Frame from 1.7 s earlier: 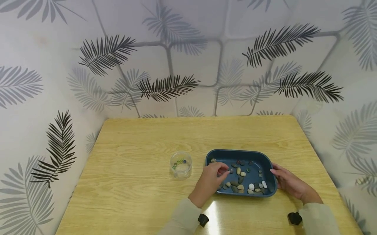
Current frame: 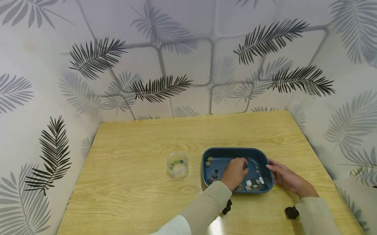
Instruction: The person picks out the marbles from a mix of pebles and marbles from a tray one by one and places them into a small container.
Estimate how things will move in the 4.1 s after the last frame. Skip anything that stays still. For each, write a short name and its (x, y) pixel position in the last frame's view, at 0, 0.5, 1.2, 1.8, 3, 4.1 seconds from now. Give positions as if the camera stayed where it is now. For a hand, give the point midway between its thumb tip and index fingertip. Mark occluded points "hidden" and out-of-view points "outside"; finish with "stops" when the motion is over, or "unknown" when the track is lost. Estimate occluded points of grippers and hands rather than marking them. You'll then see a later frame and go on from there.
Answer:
clear green glass marble: hidden hidden hidden (247, 165) (216, 153) (182, 163)
left hand: (244, 163) (244, 162) (244, 165) (244, 162) (216, 150) (184, 160)

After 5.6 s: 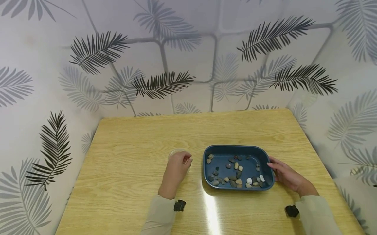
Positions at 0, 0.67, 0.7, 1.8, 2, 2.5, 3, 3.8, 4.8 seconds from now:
left hand: (193, 155) (219, 155) (220, 155) (233, 153) (233, 153) (233, 155) (233, 156) (234, 157) (233, 152)

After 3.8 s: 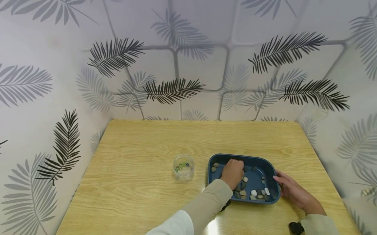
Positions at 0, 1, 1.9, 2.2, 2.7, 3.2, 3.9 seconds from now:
dark red marble: hidden (242, 164) (204, 160) (189, 163) (183, 170) (180, 171) (192, 168)
left hand: (240, 166) (240, 161) (204, 157) (192, 159) (185, 166) (183, 167) (188, 166)

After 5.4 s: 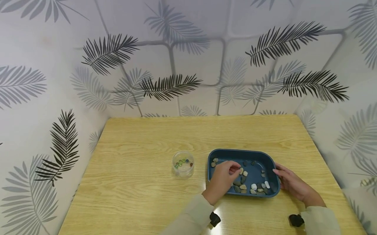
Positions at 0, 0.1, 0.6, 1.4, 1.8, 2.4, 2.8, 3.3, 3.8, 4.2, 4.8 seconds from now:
left hand: (239, 165) (241, 164) (246, 160) (249, 160) (250, 160) (250, 160) (249, 161) (249, 160) (250, 162) (256, 160) (243, 158)

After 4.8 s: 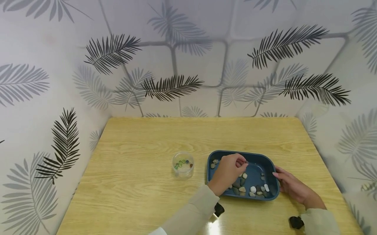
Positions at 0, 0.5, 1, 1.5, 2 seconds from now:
dark glass marble: (247, 163) (223, 163) (193, 161) (188, 163) hidden
left hand: (244, 160) (222, 161) (194, 159) (189, 160) unknown

